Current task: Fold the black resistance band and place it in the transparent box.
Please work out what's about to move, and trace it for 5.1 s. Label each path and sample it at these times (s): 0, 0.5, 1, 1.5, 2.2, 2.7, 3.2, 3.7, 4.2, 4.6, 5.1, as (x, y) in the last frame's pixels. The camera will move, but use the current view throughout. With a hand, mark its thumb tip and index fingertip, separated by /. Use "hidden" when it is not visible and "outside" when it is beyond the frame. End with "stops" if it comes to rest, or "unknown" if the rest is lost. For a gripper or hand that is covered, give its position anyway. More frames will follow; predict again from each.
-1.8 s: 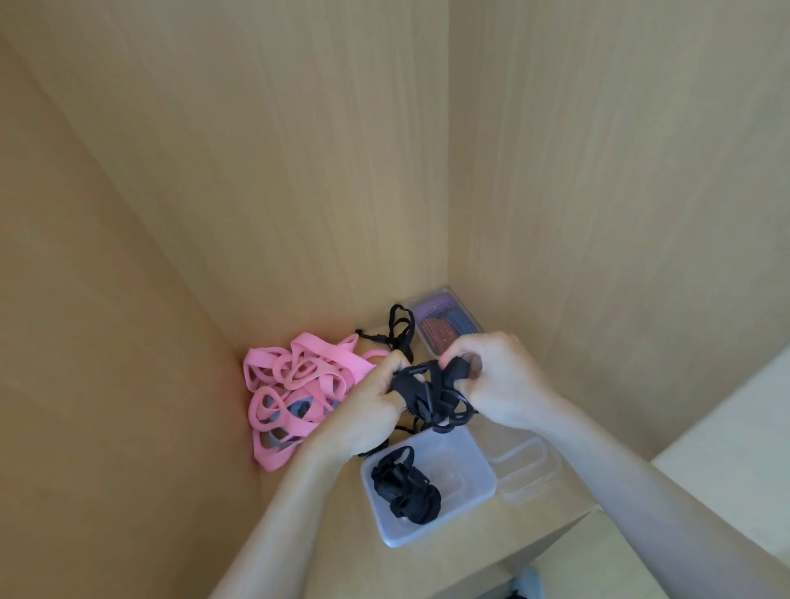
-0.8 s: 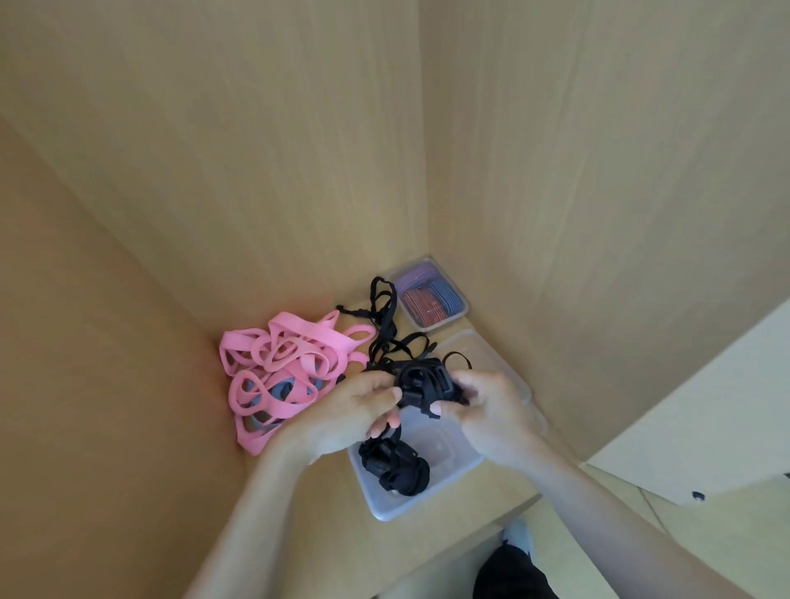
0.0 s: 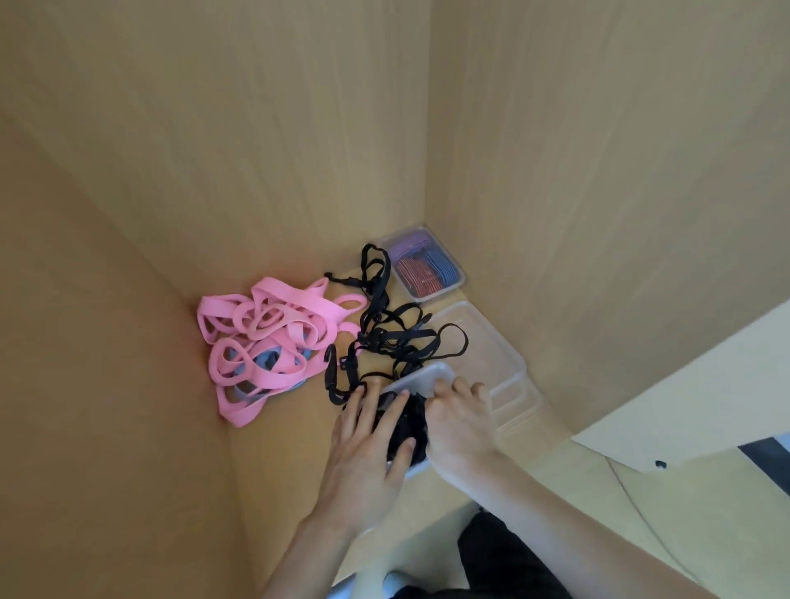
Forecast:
clear plastic lid: (475, 350) (475, 350) (475, 350) (477, 348) (488, 350) (422, 361) (386, 398) (407, 433) (403, 429) stops
left hand: (408, 437)/(403, 391) (410, 436)/(401, 384) (457, 450)/(445, 391) (445, 455)/(436, 397) (445, 449)/(435, 393) (366, 356)/(331, 314) (336, 401)/(348, 411) (341, 454)/(340, 486) (348, 443)/(338, 431) (366, 439)/(357, 398) (409, 463)/(363, 392)
right hand: (430, 422)/(429, 412) (442, 413)/(429, 376) (497, 407)/(489, 394) (485, 397)/(475, 401) (506, 357)/(508, 363) (515, 382)/(509, 395) (465, 363)/(452, 376) (442, 384)/(447, 390) (449, 385)/(448, 371) (438, 389)/(421, 362) (411, 443)/(409, 373)

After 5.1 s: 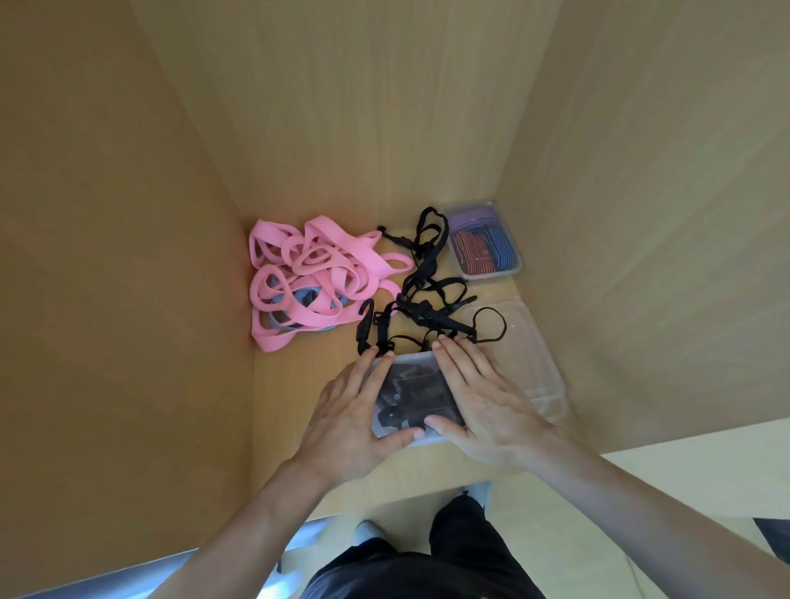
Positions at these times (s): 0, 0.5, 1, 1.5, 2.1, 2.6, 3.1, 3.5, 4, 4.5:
black resistance band bundle: (436, 398) (422, 411) (415, 389) (417, 411) (409, 381) (417, 338) (487, 200) (482, 205) stops
black resistance band bundle: (399, 399) (376, 409) (355, 385) (351, 374) (335, 335) (375, 304) (475, 218) (470, 232) (488, 233) (488, 233)
transparent plastic box: (420, 400) (405, 406) (394, 391) (395, 383) (388, 360) (399, 320) (484, 212) (482, 218) stops
clear plastic lid: (420, 395) (403, 402) (390, 382) (392, 359) (389, 333) (407, 303) (485, 203) (482, 211) (488, 215) (488, 215)
translucent whitish plastic box: hidden hidden (409, 413) (409, 413) (409, 413) (409, 413) (409, 413) (409, 413) (410, 406) (385, 422)
black resistance band with hooks: (420, 325) (420, 325) (420, 325) (420, 325) (420, 325) (420, 325) (420, 325) (420, 325) (404, 323) (412, 327)
left hand: (421, 430)/(392, 351) (408, 465)/(369, 347) (393, 432)/(357, 342) (388, 395)/(362, 327) (365, 337)/(366, 310) (365, 301)/(368, 288) (334, 325)/(340, 311) (322, 356)/(332, 341) (351, 379)/(374, 349) (328, 402)/(337, 374)
right hand: (426, 412)/(440, 345) (412, 451)/(410, 363) (396, 428)/(407, 346) (396, 392)/(406, 348) (396, 378)/(386, 326) (414, 376)/(416, 286) (475, 254)/(480, 196) (467, 275)/(479, 209) (435, 325)/(426, 318) (353, 340)/(365, 347)

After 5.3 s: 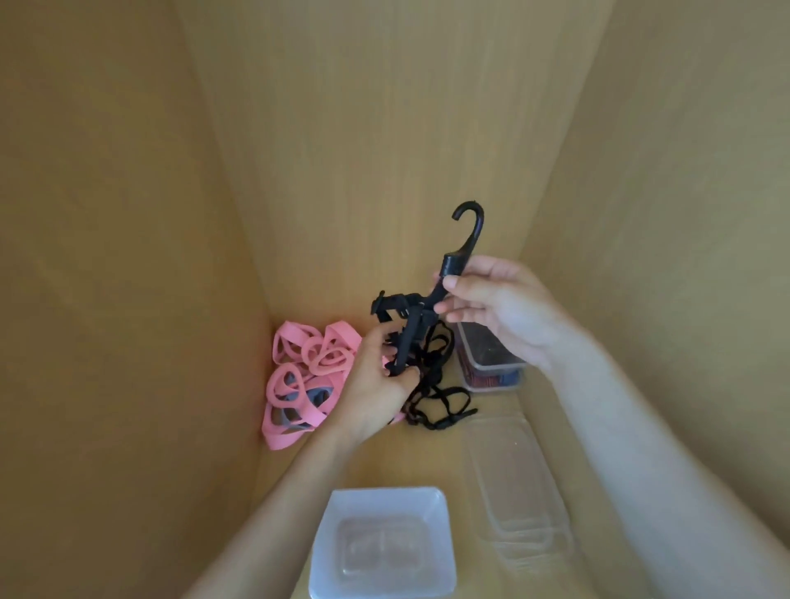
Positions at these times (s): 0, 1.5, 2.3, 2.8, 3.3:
black resistance band with hooks: (417, 316) (534, 225) (565, 186) (584, 230) (557, 363)
left hand: (416, 366)/(409, 325) (491, 306)/(489, 328) (372, 325)/(370, 340) (422, 326)/(422, 315) (460, 320)/(464, 289)
right hand: (445, 287)/(437, 283) outside outside outside (583, 175)/(583, 204)

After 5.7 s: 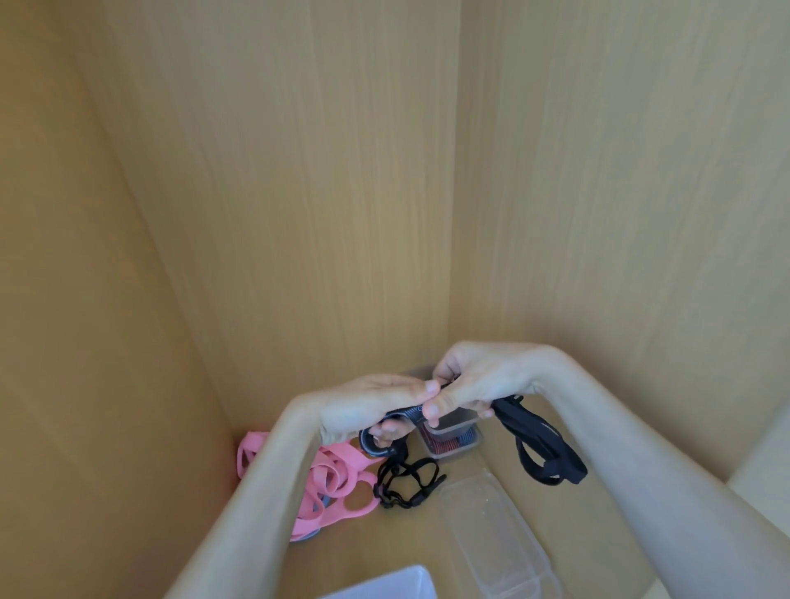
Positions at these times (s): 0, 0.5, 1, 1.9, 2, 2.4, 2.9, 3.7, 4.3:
black resistance band with hooks: (500, 410) (475, 409) (427, 365) (378, 410) (379, 412) (392, 418) (409, 425) (439, 425) (449, 427)
right hand: (418, 415)/(442, 417) (440, 425)/(464, 422) (459, 385)/(458, 384) (374, 441)/(365, 460) (374, 448)/(360, 460) unknown

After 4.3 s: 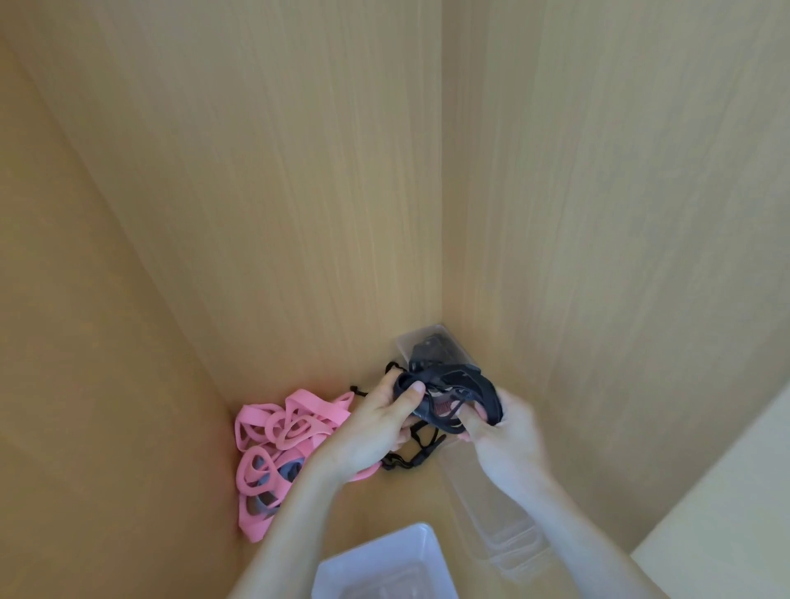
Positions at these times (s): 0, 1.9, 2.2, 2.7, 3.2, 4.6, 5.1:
black resistance band with hooks: (447, 389) (440, 465) (430, 450) (434, 423) (417, 424) (376, 486) (375, 527)
left hand: (423, 381)/(429, 390) (429, 435)/(430, 443) (425, 424)/(408, 439) (419, 399)/(418, 414) (402, 405)/(412, 414) (362, 472)/(373, 490) (314, 559)/(316, 521)
right hand: (455, 409)/(462, 412) (461, 455)/(451, 462) (441, 433)/(443, 443) (462, 421)/(452, 415) (454, 432)/(432, 428) (391, 528)/(388, 479) (385, 566)/(387, 520)

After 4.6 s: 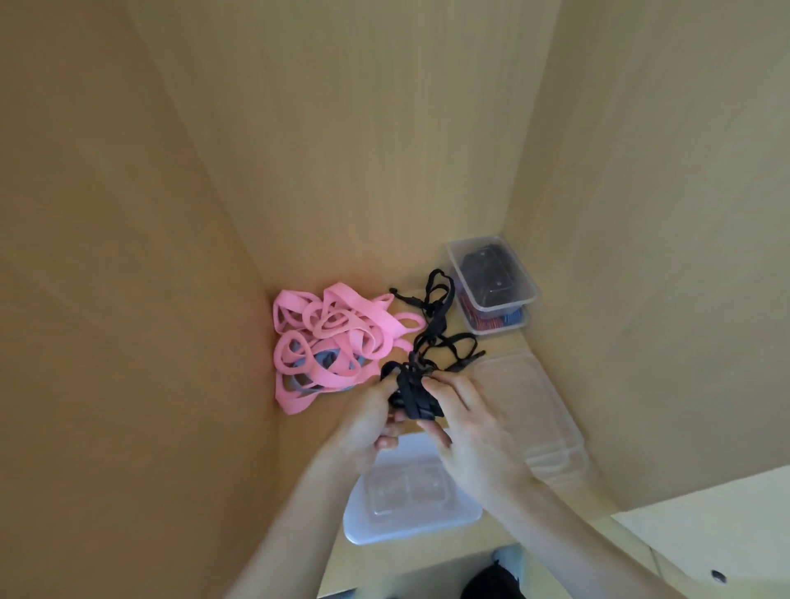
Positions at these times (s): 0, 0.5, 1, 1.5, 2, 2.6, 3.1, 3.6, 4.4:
translucent whitish plastic box: (409, 490) (409, 490) (406, 485) (410, 479) (406, 481) (407, 475) (468, 445) stops
black resistance band with hooks: (415, 389) (410, 426) (396, 476) (377, 484) (377, 485) (385, 488) (385, 488) (385, 488) hidden
black resistance band with hooks: (436, 324) (436, 324) (436, 324) (436, 324) (436, 324) (436, 324) (431, 322) (446, 283) (434, 175)
left hand: (401, 374)/(411, 392) (349, 443)/(352, 410) (397, 547)/(354, 434) (407, 536)/(374, 455) (407, 537)/(379, 452) (407, 538)/(379, 449) (377, 440)/(359, 393) (458, 286)/(444, 239) (450, 212)/(424, 242)
right hand: (424, 429)/(428, 385) (416, 461)/(422, 422) (396, 504)/(400, 481) (368, 495)/(389, 488) (371, 508)/(395, 494) (444, 417)/(433, 418) (449, 353)/(446, 351) (467, 257)/(463, 255) outside

